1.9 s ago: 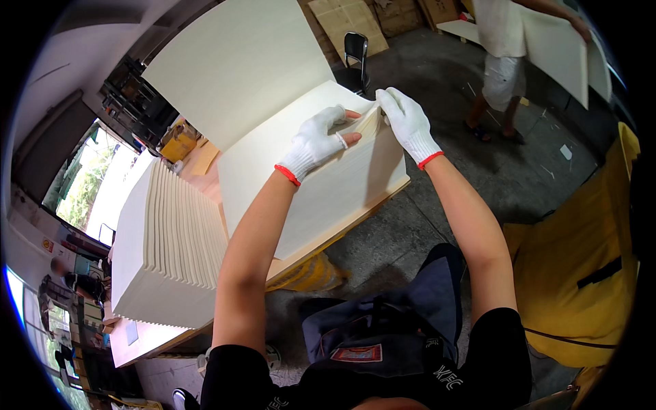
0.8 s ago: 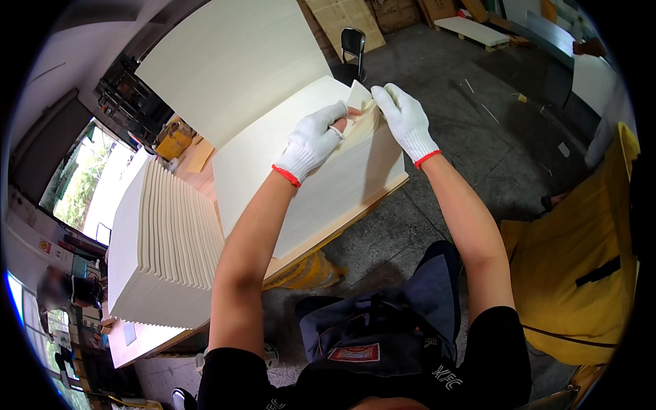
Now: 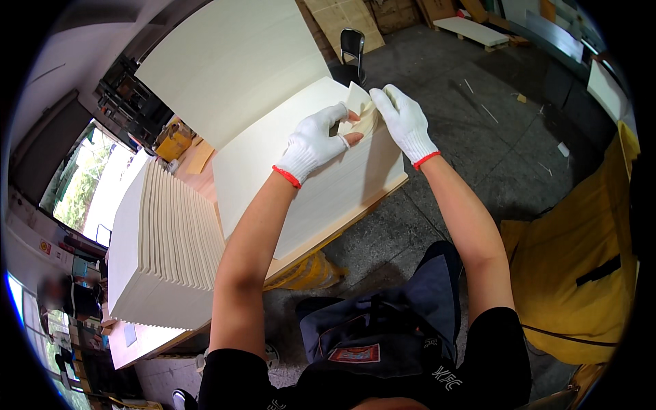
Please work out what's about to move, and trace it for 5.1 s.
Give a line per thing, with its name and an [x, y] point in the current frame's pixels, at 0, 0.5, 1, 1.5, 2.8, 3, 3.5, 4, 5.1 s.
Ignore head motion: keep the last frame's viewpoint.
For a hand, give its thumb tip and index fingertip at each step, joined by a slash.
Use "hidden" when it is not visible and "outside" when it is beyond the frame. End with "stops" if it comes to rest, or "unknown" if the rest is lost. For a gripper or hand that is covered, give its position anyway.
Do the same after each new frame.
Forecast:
batch of cream paper sheets: [277, 136] [277, 136] [277, 136] [277, 136] [279, 134] [279, 134] [280, 134] [279, 132] [140, 171]
left hand: [354, 136]/[351, 123] [345, 122]/[351, 111] [350, 123]/[355, 113] [360, 134]/[355, 120] [361, 137]/[355, 122] [359, 138]/[354, 120] [352, 128]/[354, 117] [359, 136]/[360, 113] [102, 177]/[106, 174]
right hand: [375, 90]/[382, 104] [374, 90]/[383, 105] [374, 91]/[383, 106] [375, 91]/[384, 105] [375, 94]/[383, 106] [373, 94]/[382, 106] [373, 95]/[384, 108] [376, 93]/[384, 103] [239, 244]/[236, 199]

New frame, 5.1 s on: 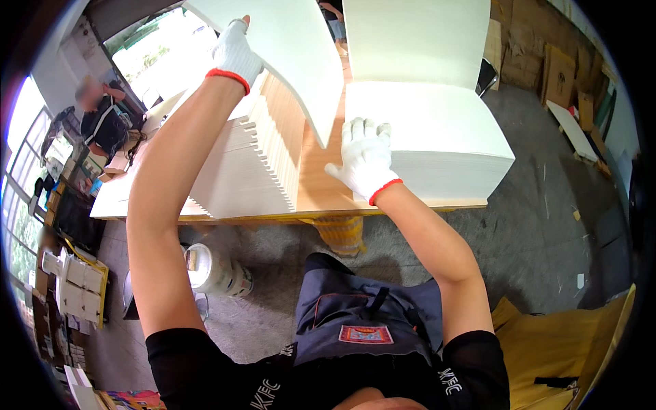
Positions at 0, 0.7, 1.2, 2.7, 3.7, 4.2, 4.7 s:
batch of cream paper sheets: [287, 41] [385, 5] [220, 48] [220, 91] [223, 88] [219, 80] [219, 80]
left hand: [247, 19]/[245, 21] outside [144, 105]/[149, 93] [157, 148]/[153, 146] [152, 154]/[149, 153] [264, 129]/[271, 113] [461, 132]/[468, 131]
right hand: [331, 164]/[354, 125] outside [250, 34]/[259, 38] [248, 119]/[252, 107] [237, 132]/[242, 118] [410, 135]/[421, 114] [499, 127]/[508, 135]

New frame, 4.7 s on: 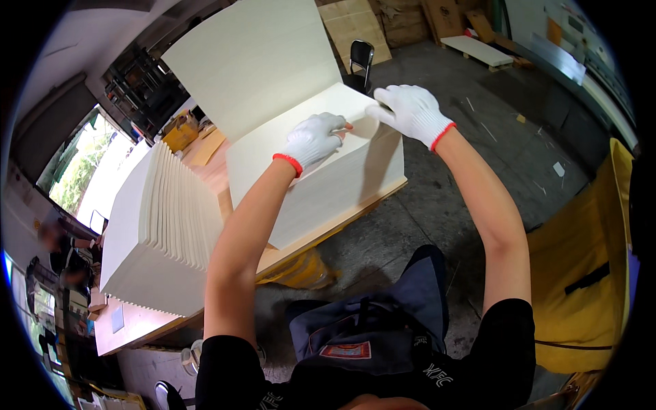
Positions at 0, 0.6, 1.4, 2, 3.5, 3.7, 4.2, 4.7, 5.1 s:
left hand: [338, 136]/[347, 129] [362, 137]/[363, 123] [361, 133]/[362, 123] [358, 131]/[360, 120] [363, 139]/[359, 127] [362, 132]/[363, 123] [364, 137]/[363, 125] [366, 139]/[363, 125] [363, 133]/[364, 121]
right hand: [372, 107]/[389, 107] [386, 99]/[388, 112] [385, 100]/[389, 115] stops

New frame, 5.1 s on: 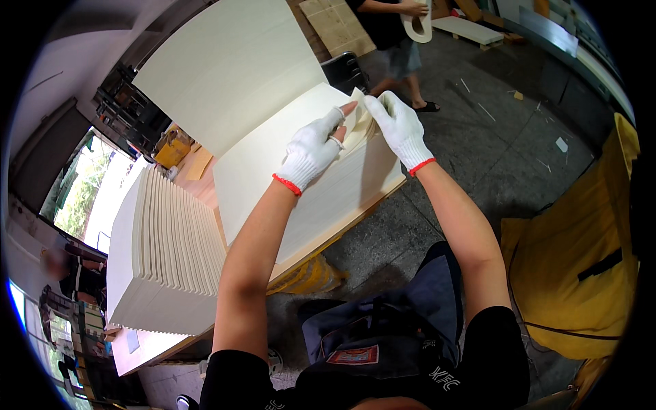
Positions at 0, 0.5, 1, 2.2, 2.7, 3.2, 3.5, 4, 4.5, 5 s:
batch of cream paper sheets: [277, 141] [277, 142] [277, 142] [189, 152] [152, 167] [134, 149] [131, 127] [118, 148] [129, 239] [124, 251]
left hand: [350, 134]/[351, 120] [352, 138]/[350, 126] [355, 144]/[349, 126] [142, 120]/[147, 127] [105, 182]/[110, 179] [82, 165]/[83, 155] [62, 156]/[66, 136] [62, 255]/[50, 235] [114, 292]/[112, 285] [118, 311]/[113, 301]
right hand: [369, 99]/[378, 111] [370, 99]/[379, 112] [370, 100]/[379, 113] [233, 234]/[241, 192] [240, 249]/[238, 208] [226, 246]/[219, 195] [172, 170]/[139, 141] [118, 137]/[126, 106] [138, 219]/[164, 203] [141, 266]/[138, 248]

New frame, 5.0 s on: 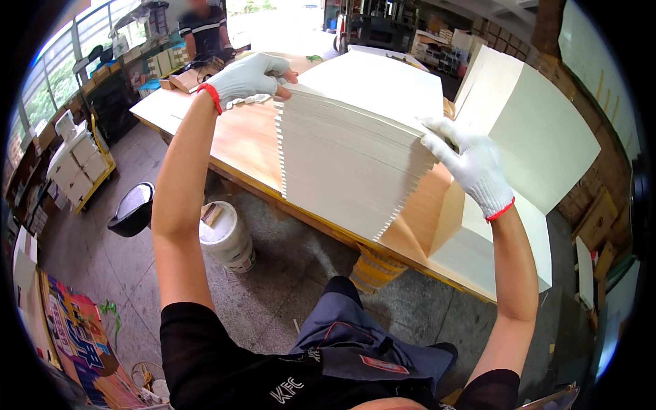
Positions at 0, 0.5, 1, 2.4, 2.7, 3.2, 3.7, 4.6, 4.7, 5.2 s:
batch of cream paper sheets: [369, 87] [372, 88] [374, 88] [405, 87] stops
batch of cream paper sheets: [502, 228] [502, 228] [502, 228] [502, 228] [500, 214] [499, 205] stops
left hand: [287, 96]/[290, 84] [287, 98]/[288, 87] [284, 98]/[288, 84] [389, 104]/[406, 87] [496, 238]/[511, 239] [532, 252]/[537, 253] [532, 267]/[538, 257] [538, 261]/[542, 256] [539, 259]/[543, 255] [535, 265]/[538, 259]
right hand: [426, 141]/[425, 124] [426, 143]/[423, 126] [426, 145]/[424, 127] [489, 229]/[502, 211] [541, 274]/[545, 285] [556, 256]/[545, 268] [558, 263]/[547, 265] stops

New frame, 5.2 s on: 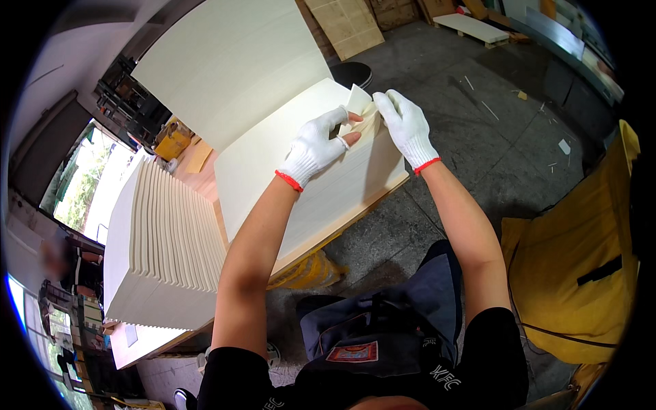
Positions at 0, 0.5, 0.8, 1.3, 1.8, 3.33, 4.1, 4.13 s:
right hand: [377, 94]/[381, 109] [377, 94]/[382, 108] [376, 94]/[381, 108] [375, 94]/[381, 108] [376, 95]/[382, 109] [376, 97]/[383, 109] [377, 112]/[391, 112] [373, 109]/[388, 111]

